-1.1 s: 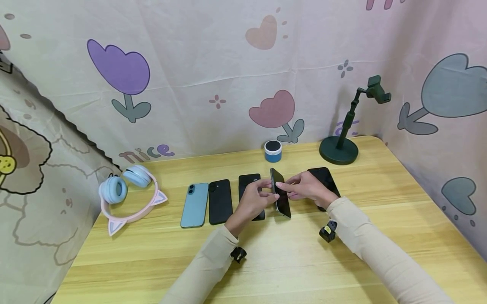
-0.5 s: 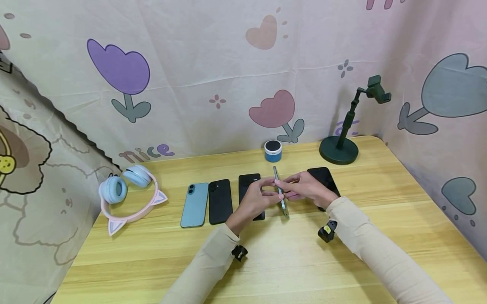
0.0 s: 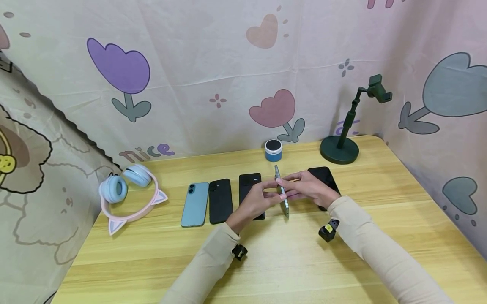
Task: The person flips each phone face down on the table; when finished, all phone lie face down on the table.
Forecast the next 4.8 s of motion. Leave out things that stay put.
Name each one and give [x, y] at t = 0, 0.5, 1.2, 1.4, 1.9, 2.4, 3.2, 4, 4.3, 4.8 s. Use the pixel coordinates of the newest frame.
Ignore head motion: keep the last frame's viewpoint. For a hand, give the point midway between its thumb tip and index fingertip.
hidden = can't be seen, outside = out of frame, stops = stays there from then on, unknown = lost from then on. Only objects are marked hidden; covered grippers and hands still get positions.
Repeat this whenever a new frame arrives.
left hand: [279, 189] [280, 190] [280, 194] [280, 195] [279, 196] [280, 191] [302, 198] [312, 207] [313, 207] [313, 201]
right hand: [275, 182] [276, 181] [280, 180] [281, 180] [285, 184] [294, 181] [327, 180] [326, 185] stops

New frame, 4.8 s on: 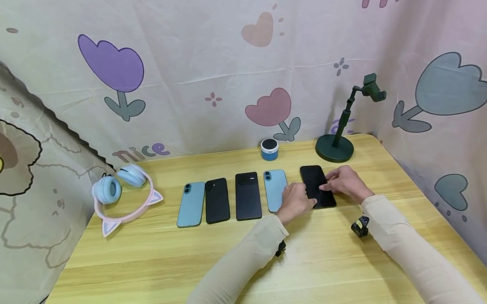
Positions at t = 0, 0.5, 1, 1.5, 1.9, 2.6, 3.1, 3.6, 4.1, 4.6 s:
black phone: [317, 187] [316, 184] [312, 184] [307, 185] [306, 186] [304, 187] stops
left hand: [309, 200] [307, 189] [304, 190] [300, 190] [300, 190] [304, 190] [306, 190] [308, 193] [308, 196] [303, 192]
right hand: [320, 184] [317, 182] [313, 182] [306, 182] [304, 181] [301, 179] [299, 179] [303, 176] [308, 180] [314, 182]

